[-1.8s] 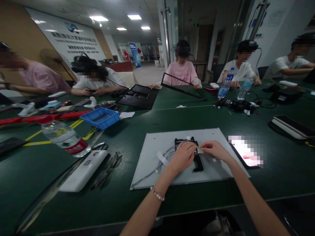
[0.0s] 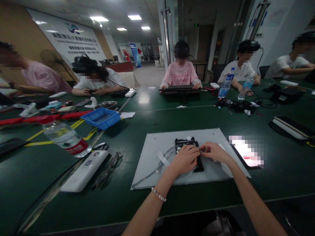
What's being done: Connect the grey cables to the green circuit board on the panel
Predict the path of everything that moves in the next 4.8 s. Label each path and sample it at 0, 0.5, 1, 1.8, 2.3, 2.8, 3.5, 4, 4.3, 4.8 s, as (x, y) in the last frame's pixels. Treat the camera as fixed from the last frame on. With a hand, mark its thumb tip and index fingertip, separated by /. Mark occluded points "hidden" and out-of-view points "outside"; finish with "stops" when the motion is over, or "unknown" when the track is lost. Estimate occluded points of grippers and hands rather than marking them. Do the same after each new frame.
green circuit board in black bracket: (188, 144) (187, 144) (188, 143) (188, 145) (187, 145) (188, 145) (187, 144) (187, 144) (187, 144) (195, 150)
left hand: (197, 159)/(202, 156) (197, 159)/(203, 155) (194, 155)/(201, 147) (196, 158)/(201, 155) (197, 160)/(201, 156) (197, 160)/(201, 156) (197, 159)/(202, 156) (197, 159)/(202, 156) (197, 158)/(203, 153) (193, 151)/(197, 141)
right hand: (203, 154)/(199, 151) (202, 152)/(200, 151) (202, 150)/(201, 150) (202, 149)/(199, 148) (190, 139)/(189, 139) (194, 133)/(194, 135) (204, 151)/(200, 149) (203, 155)/(200, 151) (203, 152)/(201, 152) (208, 147)/(206, 145)

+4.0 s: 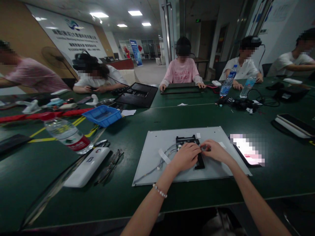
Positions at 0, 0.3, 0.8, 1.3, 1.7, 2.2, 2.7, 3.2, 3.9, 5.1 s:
green circuit board in black bracket: (188, 142) (188, 142) (195, 148) (188, 148) stops
long white tape strip: (164, 156) (164, 156) (164, 156) (166, 158) (162, 157) (156, 151) stops
left hand: (198, 156)/(203, 154) (198, 156)/(204, 150) (194, 148)/(198, 139) (159, 148)/(157, 143) (156, 149)/(159, 148) (154, 141)/(156, 137) (182, 142)/(182, 135) stops
right hand: (204, 152)/(201, 149) (204, 150)/(202, 149) (209, 145)/(207, 142) (209, 144)/(207, 143) (209, 142)/(207, 139) (200, 136)/(198, 132) (200, 130)/(197, 129) (184, 133)/(181, 131) (183, 139)/(182, 138) (187, 135)/(183, 132)

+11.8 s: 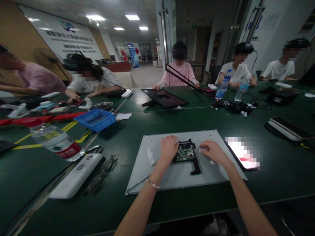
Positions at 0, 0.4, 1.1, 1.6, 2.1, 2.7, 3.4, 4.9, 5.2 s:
left hand: (177, 142)/(178, 140) (175, 139)/(177, 138) (176, 141)/(178, 141) (175, 142)/(177, 144) (177, 140)/(177, 143) (177, 140)/(178, 137) (191, 153)/(195, 151) (149, 153)/(152, 150) (151, 152)/(152, 147)
right hand: (202, 151)/(199, 148) (202, 151)/(199, 148) (202, 151)/(199, 148) (202, 151)/(199, 149) (202, 151)/(201, 149) (202, 150)/(200, 149) (198, 151)/(196, 151) (200, 149)/(197, 149) (196, 147)/(192, 146)

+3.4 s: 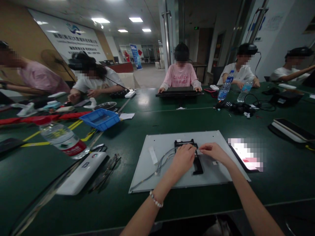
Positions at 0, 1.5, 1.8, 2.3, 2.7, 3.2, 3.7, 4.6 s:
green circuit board in black bracket: (187, 146) (186, 152) stops
grey cable bundle: (155, 172) (155, 172) (155, 172) (167, 157) (167, 156) (158, 173) stops
long white tape strip: (153, 155) (155, 157) (153, 150) (161, 161) (161, 161) (163, 161) (156, 154) (154, 153)
left hand: (194, 153)/(198, 150) (152, 151)/(155, 149) (154, 150)/(156, 145) (158, 157)/(160, 151) (163, 166)/(164, 159) (165, 165)/(164, 159) (158, 164)/(162, 162) (179, 142)/(179, 144)
right hand: (201, 151)/(199, 151) (203, 149)/(200, 149) (199, 146)/(195, 145) (168, 181)/(163, 170) (165, 203)/(164, 173) (198, 160)/(193, 157) (202, 154)/(201, 154) (207, 149)/(204, 147)

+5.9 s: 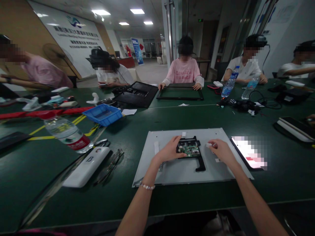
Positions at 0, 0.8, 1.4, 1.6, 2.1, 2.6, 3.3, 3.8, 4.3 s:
left hand: (185, 155)/(183, 135) (186, 156)/(182, 135) (186, 157)/(182, 136) (186, 157)/(182, 136) (186, 158)/(182, 136) (186, 158)/(182, 136) (186, 158)/(180, 136) (184, 162)/(180, 135) (184, 162)/(180, 135)
right hand: (210, 146)/(207, 144) (210, 146)/(208, 144) (209, 149)/(206, 146) (209, 150)/(206, 146) (197, 140)/(195, 137) (184, 136)/(184, 136) (197, 137)/(195, 136) (197, 135)/(195, 136) (184, 139)/(184, 140)

